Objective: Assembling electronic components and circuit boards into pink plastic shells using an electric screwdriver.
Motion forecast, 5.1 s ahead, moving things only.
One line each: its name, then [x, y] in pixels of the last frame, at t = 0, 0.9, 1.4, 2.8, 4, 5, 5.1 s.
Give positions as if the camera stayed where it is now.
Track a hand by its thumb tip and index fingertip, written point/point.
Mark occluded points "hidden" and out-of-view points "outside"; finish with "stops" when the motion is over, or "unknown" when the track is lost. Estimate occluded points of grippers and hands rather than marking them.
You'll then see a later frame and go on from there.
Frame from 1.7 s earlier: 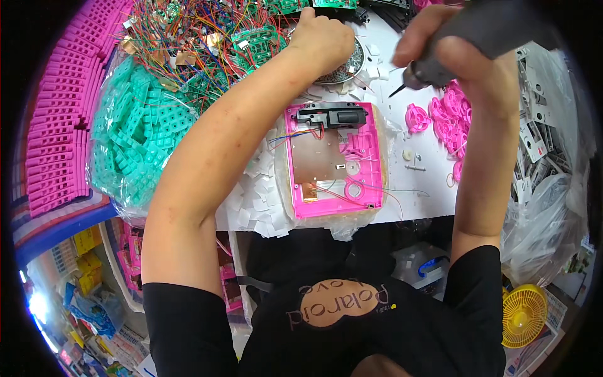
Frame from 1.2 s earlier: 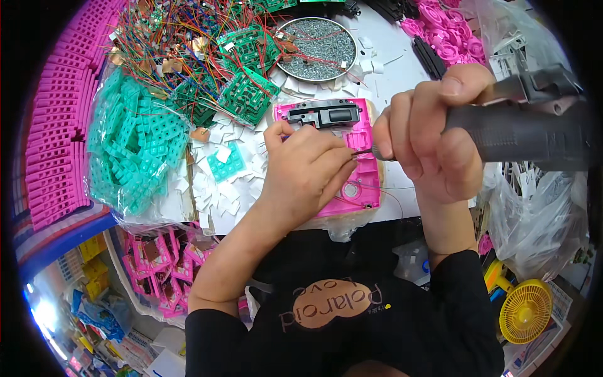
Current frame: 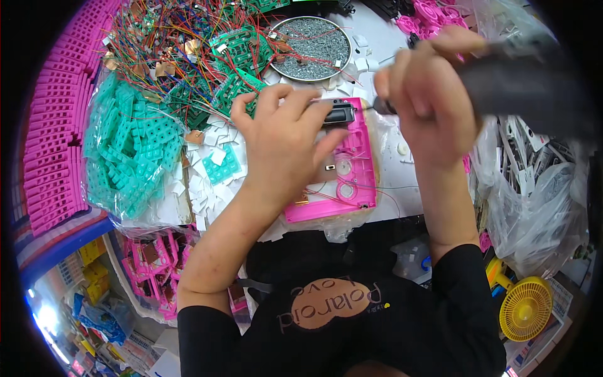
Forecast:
pink shell with black module and wires: [332, 162] [300, 171] [175, 288] hidden hidden hidden hidden
round pink plastic part: [415, 112] [415, 112] [405, 125] [340, 171] stops
teal rubber keypad: [221, 164] [221, 164] [221, 164] [221, 165] [235, 173] stops
stack of pink plastic shells: [57, 196] [57, 196] [57, 196] [57, 196] [57, 196] [46, 188] [47, 188]
left hand: [333, 128]/[329, 109] [255, 168]/[253, 114] [171, 292]/[161, 282] [211, 177]/[208, 160] [40, 150]/[37, 166] [64, 177]/[58, 222] [64, 178]/[58, 221]
right hand: [433, 77]/[437, 32] [413, 57]/[412, 45] [407, 110]/[409, 107] [422, 122]/[425, 110] [322, 161]/[319, 153] [56, 150]/[49, 131] [56, 149]/[50, 131]

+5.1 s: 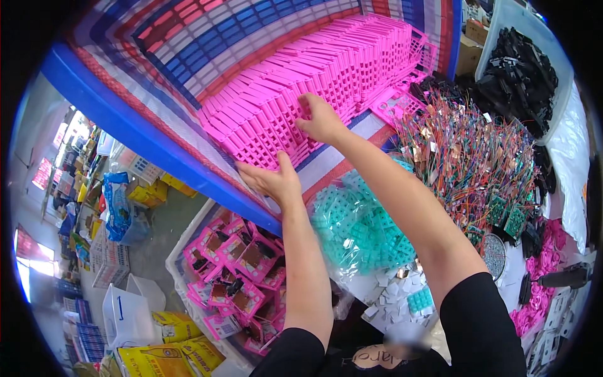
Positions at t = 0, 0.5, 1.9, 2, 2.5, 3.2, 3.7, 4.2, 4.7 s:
stack of pink plastic shells: [259, 132] [265, 131] [266, 125] [270, 129] [275, 113] [354, 160] [323, 159] [315, 147] [307, 149]
left hand: [282, 151]/[237, 162] [292, 157]/[245, 157] [307, 159]/[254, 146] [323, 166]/[269, 145] [341, 174]/[305, 135] [381, 217]/[398, 179] [355, 215]/[366, 172] [334, 185]/[334, 135] [319, 132]/[303, 89]
right hand: [296, 123]/[301, 101] [298, 116]/[301, 95] [307, 109]/[308, 98] [310, 105]/[310, 98] [302, 75]/[295, 71] [330, 84]/[319, 91] [304, 131]/[307, 135] [337, 113]/[328, 130] [319, 113]/[309, 126]

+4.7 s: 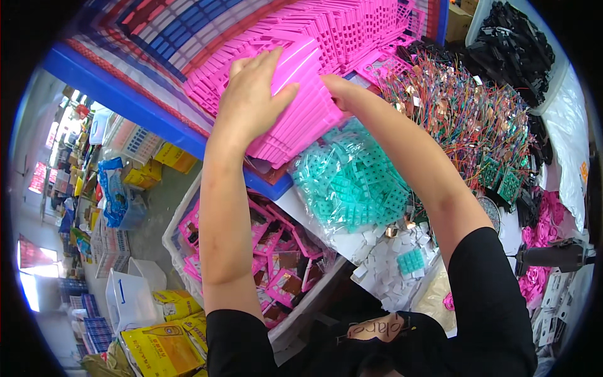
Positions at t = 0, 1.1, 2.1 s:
stack of pink plastic shells: [287, 106] [295, 121] [285, 125]
left hand: [296, 86]/[280, 48] [298, 118]/[280, 67] [272, 49]/[252, 56]
right hand: [302, 75]/[294, 88] [302, 97]/[306, 101] [356, 80]/[353, 83]

